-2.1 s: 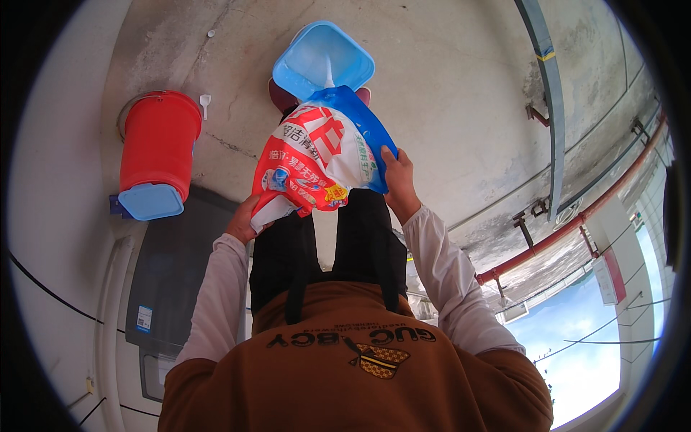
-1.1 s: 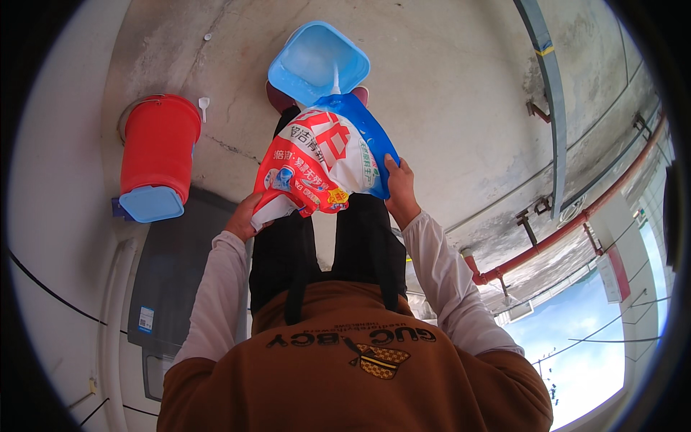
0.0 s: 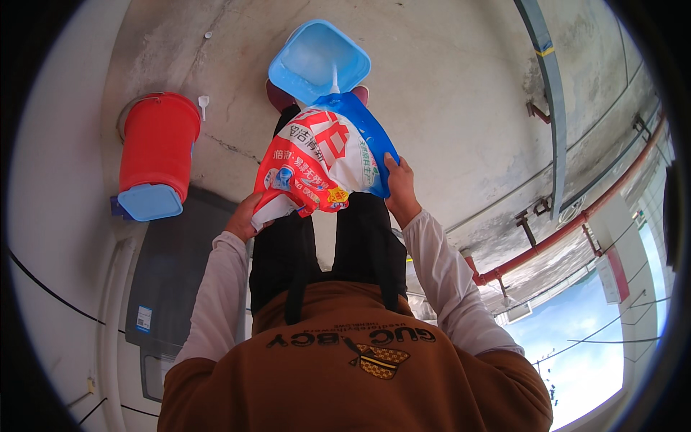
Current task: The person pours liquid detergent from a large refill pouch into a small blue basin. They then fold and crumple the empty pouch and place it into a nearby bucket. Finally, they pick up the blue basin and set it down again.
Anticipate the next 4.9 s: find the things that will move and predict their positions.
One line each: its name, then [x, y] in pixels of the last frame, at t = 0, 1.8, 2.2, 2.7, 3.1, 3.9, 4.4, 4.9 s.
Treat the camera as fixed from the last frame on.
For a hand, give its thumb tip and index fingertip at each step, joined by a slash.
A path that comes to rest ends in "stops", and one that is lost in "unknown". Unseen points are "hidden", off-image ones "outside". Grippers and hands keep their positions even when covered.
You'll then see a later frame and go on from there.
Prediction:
left hand: [261, 190]/[272, 191] [266, 192]/[277, 195] [266, 194]/[277, 196] [267, 195]/[280, 198] [269, 196]/[280, 198] [272, 198]/[283, 200] [277, 201]/[288, 203] [276, 206]/[290, 206]
right hand: [387, 153]/[381, 154] [386, 148]/[380, 150] [386, 147]/[380, 148] [385, 145]/[381, 146] [385, 142]/[382, 144] [384, 139]/[379, 141] [383, 133]/[380, 136] [386, 119]/[386, 125]

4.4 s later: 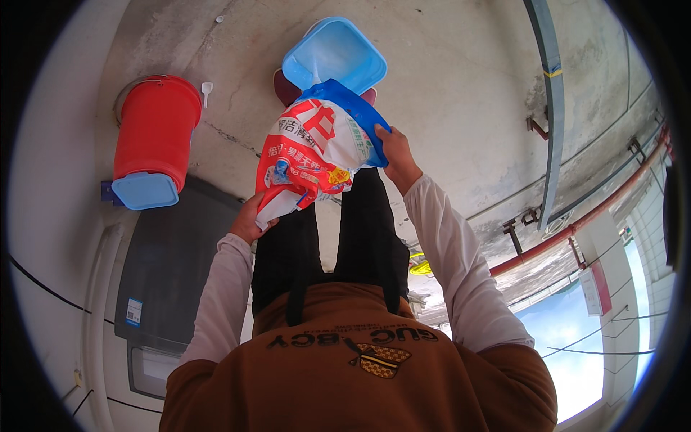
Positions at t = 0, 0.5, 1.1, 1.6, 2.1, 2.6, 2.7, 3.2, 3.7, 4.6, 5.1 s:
red, white and blue detergent pouch: [318, 145] [311, 150] [307, 149] [305, 148] [302, 139] [309, 124] [312, 121] [314, 118] [311, 110] [310, 105] [303, 104]
left hand: [264, 188]/[275, 191] [264, 193]/[277, 193] [287, 186]/[298, 181] [288, 184]/[301, 180] [287, 177]/[300, 171] [236, 159]/[244, 158] [234, 156]/[242, 158] [239, 176]/[244, 175] [235, 168]/[236, 158] [259, 147]/[254, 125] [255, 136]/[256, 131]
right hand: [377, 125]/[374, 128] [381, 111]/[380, 118] [374, 127]/[377, 131] [349, 135]/[342, 132] [333, 131]/[327, 137] [349, 132]/[342, 140] [351, 134]/[342, 142] [346, 134]/[337, 141] [338, 123]/[332, 134] [327, 123]/[326, 138] [340, 121]/[338, 134]

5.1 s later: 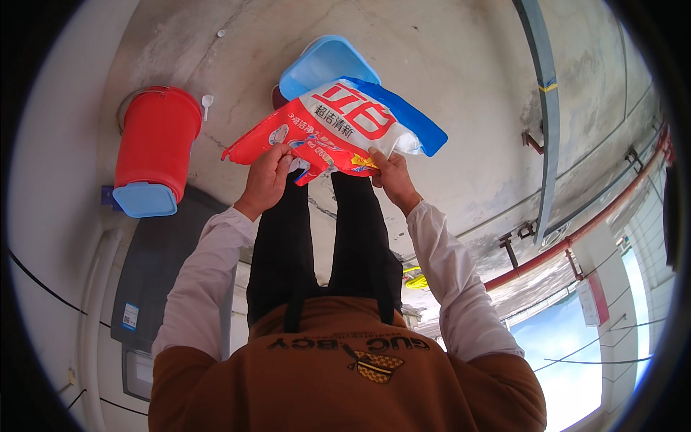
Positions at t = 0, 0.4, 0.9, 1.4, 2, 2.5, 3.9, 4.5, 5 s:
red, white and blue detergent pouch: [338, 130] [338, 144] [338, 152] [350, 163] [351, 182] [348, 174] [347, 190] [345, 177] [345, 182]
left hand: [290, 157]/[290, 152] [346, 195]/[328, 174] [355, 206]/[361, 195] [365, 229]/[369, 215] [314, 221]/[312, 211] [311, 216]/[306, 207] [318, 233]/[314, 224] [321, 217]/[317, 208] [319, 219]/[316, 210]
right hand: [372, 148]/[368, 160] [391, 153]/[387, 162] [413, 162]/[409, 178] [427, 137]/[418, 141] [423, 164]/[418, 174] [433, 156]/[433, 164] [420, 182]/[420, 180] [408, 177]/[409, 175] [405, 180]/[406, 180]

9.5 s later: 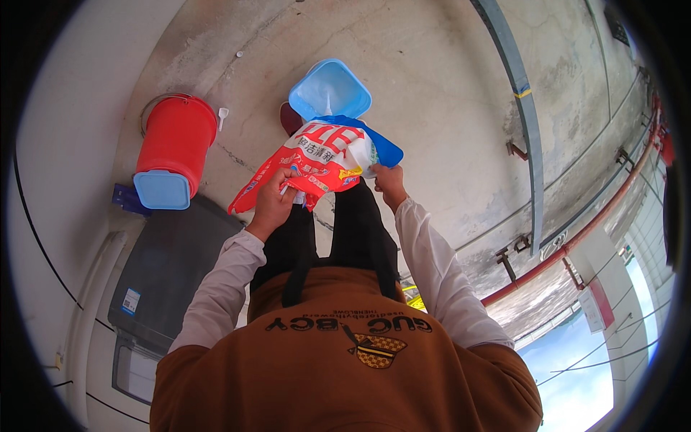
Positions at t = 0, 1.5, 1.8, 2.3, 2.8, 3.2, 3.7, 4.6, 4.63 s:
left hand: [298, 184]/[294, 177] [316, 201]/[320, 190] [314, 210]/[316, 196] [316, 124]/[303, 128] [314, 131]/[308, 136] [313, 131]/[309, 134] [310, 132]/[305, 141] [308, 124]/[310, 139] [308, 126]/[309, 142]
right hand: [372, 167]/[376, 168] [339, 176]/[335, 179] [334, 188]/[336, 182] [331, 192]/[332, 189] [331, 193]/[330, 190] [322, 187]/[322, 187] [322, 191]/[320, 191] [321, 190]/[319, 186] [321, 189]/[318, 185]

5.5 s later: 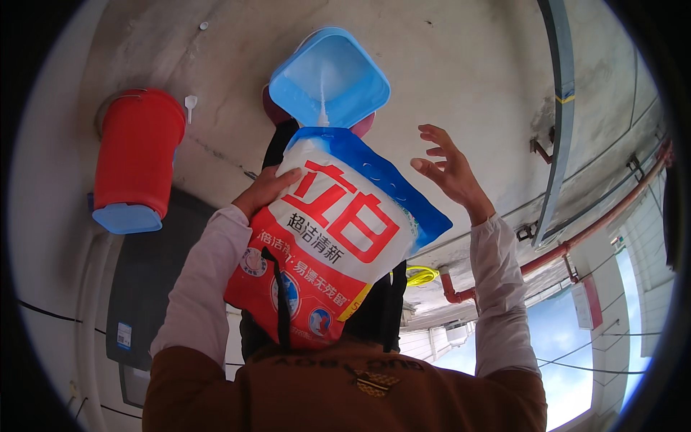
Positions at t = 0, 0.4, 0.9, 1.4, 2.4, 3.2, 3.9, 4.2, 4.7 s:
right hand: [409, 169]/[416, 145] [374, 185]/[365, 194] [373, 188]/[368, 194] [375, 184]/[368, 196] [370, 182]/[366, 191] [365, 195]/[362, 192] [368, 196]/[362, 191] [367, 198]/[364, 191] [370, 192]/[361, 189]

